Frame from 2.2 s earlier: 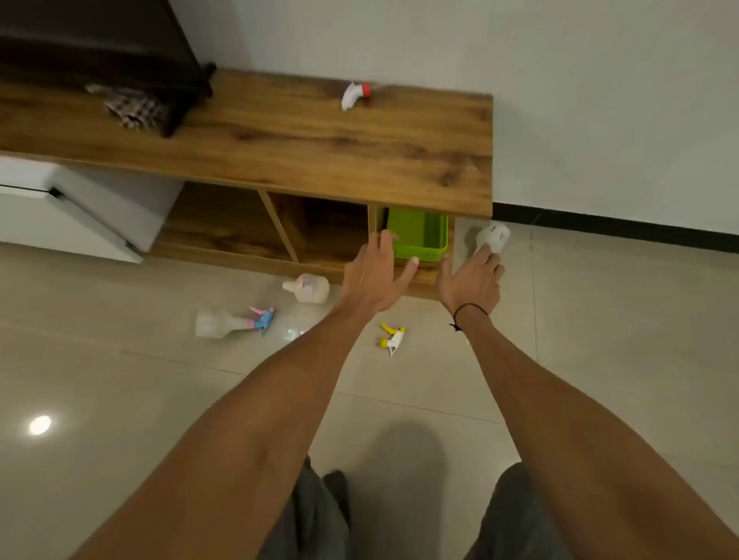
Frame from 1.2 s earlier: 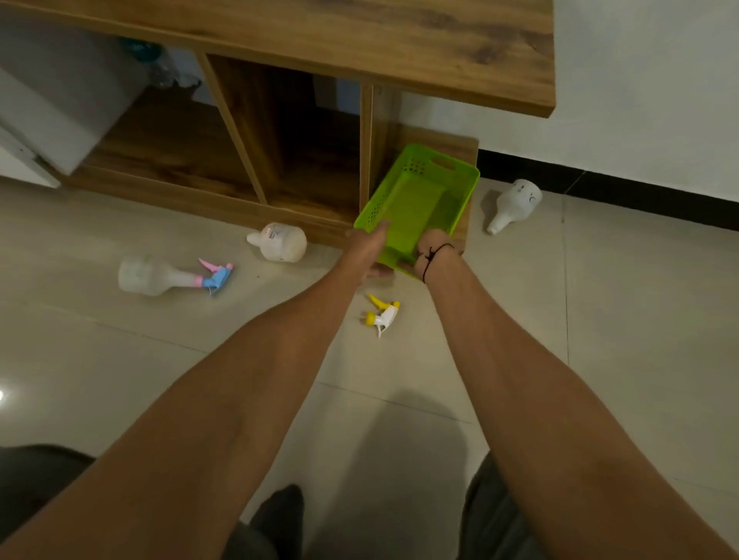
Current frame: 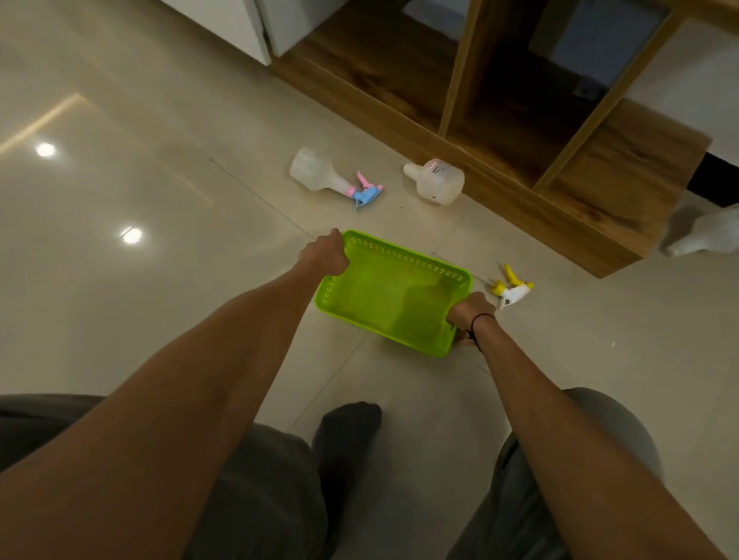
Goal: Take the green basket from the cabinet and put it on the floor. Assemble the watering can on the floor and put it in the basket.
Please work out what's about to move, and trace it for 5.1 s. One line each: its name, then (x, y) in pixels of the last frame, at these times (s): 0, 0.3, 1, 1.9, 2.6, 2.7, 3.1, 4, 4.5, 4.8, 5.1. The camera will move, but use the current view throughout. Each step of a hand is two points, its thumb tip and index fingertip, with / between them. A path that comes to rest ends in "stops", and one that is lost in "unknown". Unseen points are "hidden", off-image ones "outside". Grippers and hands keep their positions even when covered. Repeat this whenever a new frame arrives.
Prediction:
yellow and white spray head: (512, 289) (512, 289) hidden (518, 274) (533, 260) (533, 247) (526, 222) (452, 226) (445, 225) (445, 226) (442, 233)
translucent white bottle: (435, 181) (435, 181) (435, 181) (439, 178) (435, 183) (431, 191) (407, 210) (400, 228) (392, 234) (395, 237) (394, 244)
left hand: (336, 263)/(331, 245) (349, 264)/(331, 247) (422, 229)/(407, 212) (443, 167)/(417, 187) (455, 192)/(422, 182) (443, 212)/(421, 181) (392, 240)/(399, 191) (388, 258)/(399, 205) (388, 267)/(389, 213) (390, 270)/(392, 217) (387, 277)/(394, 224)
right hand: (451, 317)/(459, 314) (437, 299)/(452, 309) (504, 289)/(498, 273) (521, 279)/(518, 267) (535, 265)/(532, 249) (536, 264)/(529, 243) (526, 266)/(511, 229) (446, 234)/(446, 221) (434, 225)/(435, 225) (431, 242)/(431, 225) (434, 249)/(431, 231)

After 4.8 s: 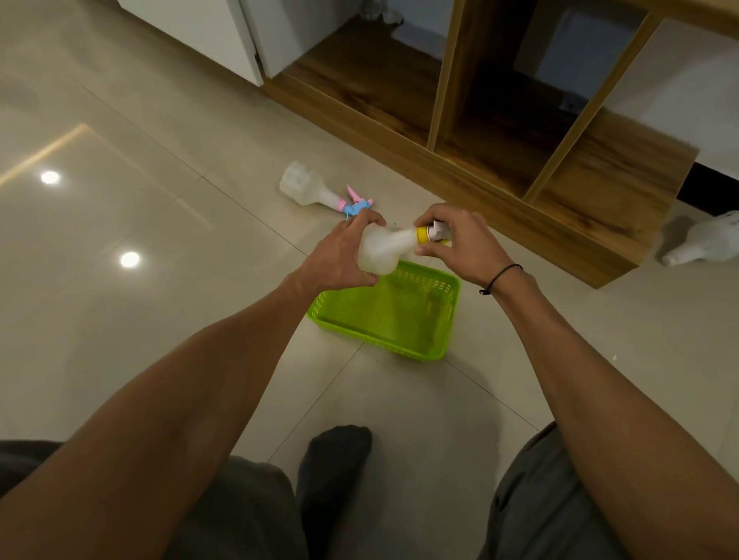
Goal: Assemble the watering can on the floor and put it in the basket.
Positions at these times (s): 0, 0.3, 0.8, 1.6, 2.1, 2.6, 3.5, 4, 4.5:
yellow and white spray head: (433, 233) (430, 241) (434, 241) (444, 238) (453, 236) (452, 241) (451, 244) (443, 237) (425, 222)
translucent white bottle: (383, 247) (382, 255) (384, 255) (387, 234) (382, 228) (381, 233) (380, 246) (388, 254) (365, 239)
left hand: (379, 281)/(380, 226) (375, 288)/(381, 234) (378, 290)/(386, 237) (401, 251)/(375, 194) (366, 217)/(376, 208) (374, 230)/(377, 210) (368, 242)/(378, 229) (383, 295)/(376, 232) (353, 272)/(364, 208)
right hand: (419, 250)/(419, 232) (422, 258)/(419, 239) (414, 254)/(425, 244) (410, 240)/(436, 245) (419, 237)/(439, 243) (420, 244)/(438, 250) (420, 245)/(436, 254) (411, 245)/(430, 256) (389, 233)/(413, 241)

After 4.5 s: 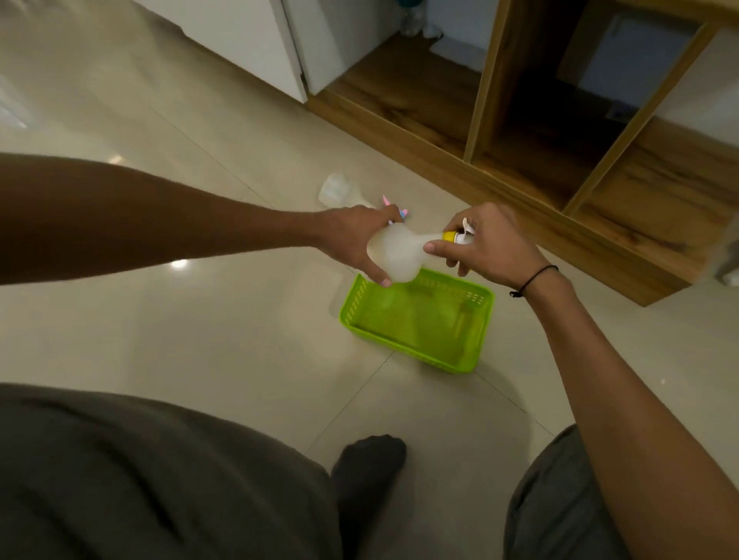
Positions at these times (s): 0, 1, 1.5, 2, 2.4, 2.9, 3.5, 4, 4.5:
yellow and white spray head: (460, 236) (474, 283) (443, 285) (397, 265) (393, 259) (405, 261) stops
translucent white bottle: (400, 251) (420, 290) (408, 296) (388, 287) (382, 282) stops
spray bottle with blue and pink head: (346, 194) (346, 194) (346, 194) (346, 194) (346, 194) (346, 194) (349, 201) (353, 193) (395, 186)
left hand: (387, 282)/(399, 220) (415, 324)/(425, 259) (409, 319)/(400, 270) (398, 298)/(379, 257) (397, 291)/(371, 249) (354, 268)/(351, 242) (349, 222)/(349, 232) (343, 234)/(340, 232) (358, 194)/(362, 196)
right hand: (423, 245)/(446, 254) (434, 286)/(459, 290) (408, 288)/(437, 284) (385, 265)/(400, 264) (375, 266)/(386, 252) (394, 212)/(395, 214) (386, 224)/(380, 206) (387, 225)/(369, 200) (398, 167)/(404, 163)

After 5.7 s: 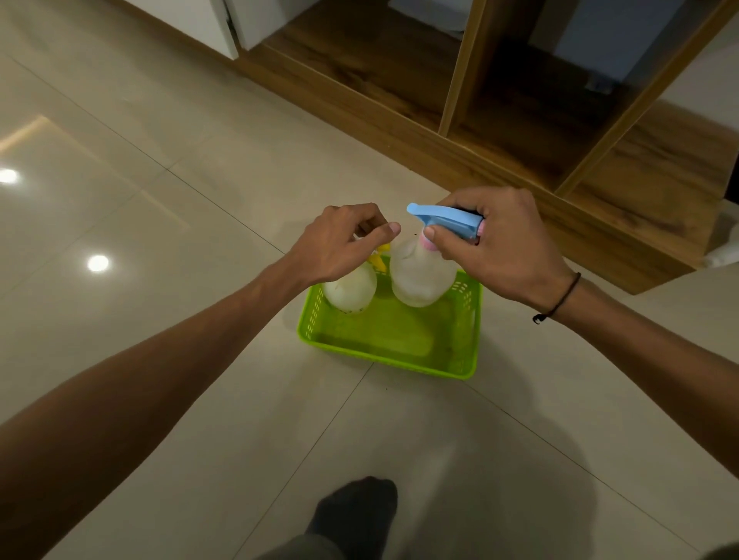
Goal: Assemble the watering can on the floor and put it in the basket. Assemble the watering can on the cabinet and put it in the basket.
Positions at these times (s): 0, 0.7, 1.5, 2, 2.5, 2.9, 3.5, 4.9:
spray bottle with blue and pink head: (425, 259) (405, 289) (406, 293) (416, 299) stops
translucent white bottle: (725, 251) (725, 251) (725, 251) (725, 251) (725, 251) (725, 251) (725, 251) outside
left hand: (395, 223)/(385, 238) (391, 222)/(384, 243) (423, 200)/(405, 212) (481, 200)/(459, 207) (588, 244)/(556, 242) outside/(729, 233) outside (736, 256)/outside
right hand: (427, 228)/(433, 227) (404, 265)/(412, 267) (401, 262)/(422, 253) (446, 237)/(466, 234) (567, 249)/(582, 253) (730, 252)/(734, 258) outside outside

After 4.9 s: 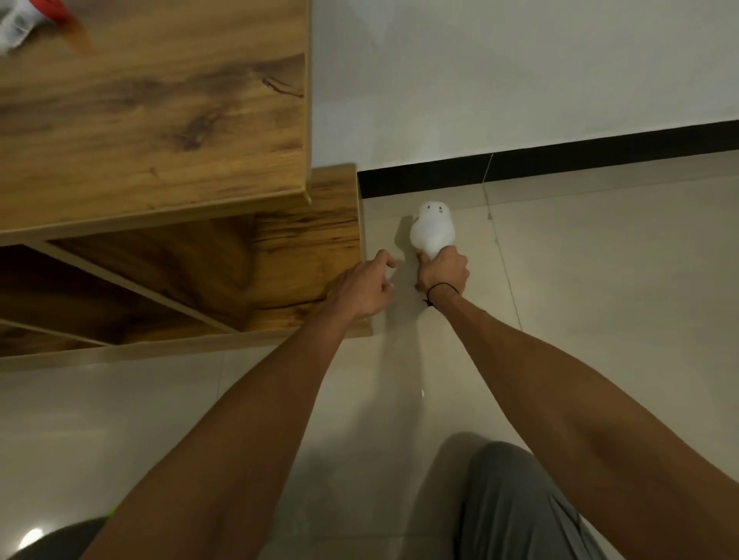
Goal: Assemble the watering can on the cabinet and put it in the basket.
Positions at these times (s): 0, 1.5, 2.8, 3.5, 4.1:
translucent white bottle: (432, 229) (232, 284) outside (7, 67) (1, 65)
red and white spray head: (28, 18) (28, 18) outside outside hidden
left hand: (389, 283)/(392, 262) (258, 338)/(195, 256) outside outside outside
right hand: (420, 251)/(437, 264) (128, 256)/(203, 259) outside outside unknown

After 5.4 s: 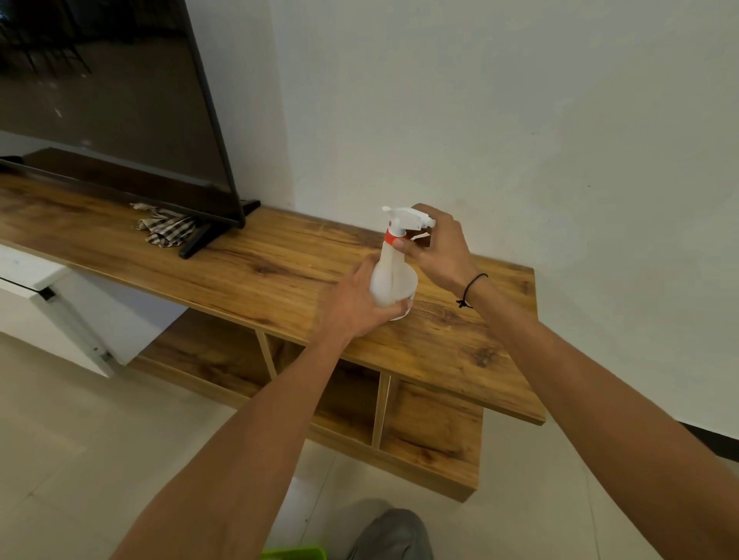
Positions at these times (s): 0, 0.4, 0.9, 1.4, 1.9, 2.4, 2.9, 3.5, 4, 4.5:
translucent white bottle: (394, 281) (393, 282) (393, 283) (391, 294) (392, 307) (404, 312) (413, 317) (403, 317) (404, 318) (344, 351)
red and white spray head: (404, 223) (399, 223) (397, 226) (396, 233) (403, 245) (416, 249) (427, 252) (416, 248) (416, 248) (353, 268)
left hand: (412, 301)/(379, 256) (412, 303)/(382, 257) (395, 309)/(379, 259) (406, 318)/(374, 269) (413, 335)/(380, 283) (426, 347)/(383, 288) (434, 351)/(397, 292) (411, 359)/(390, 299) (413, 357)/(393, 300) (367, 381)/(323, 325)
right hand: (394, 241)/(398, 228) (392, 244)/(398, 231) (385, 245)/(409, 237) (381, 251)/(411, 246) (381, 266)/(416, 263) (387, 271)/(407, 263) (398, 280)/(415, 269) (390, 278)/(410, 277) (393, 278)/(409, 273) (328, 303)/(348, 293)

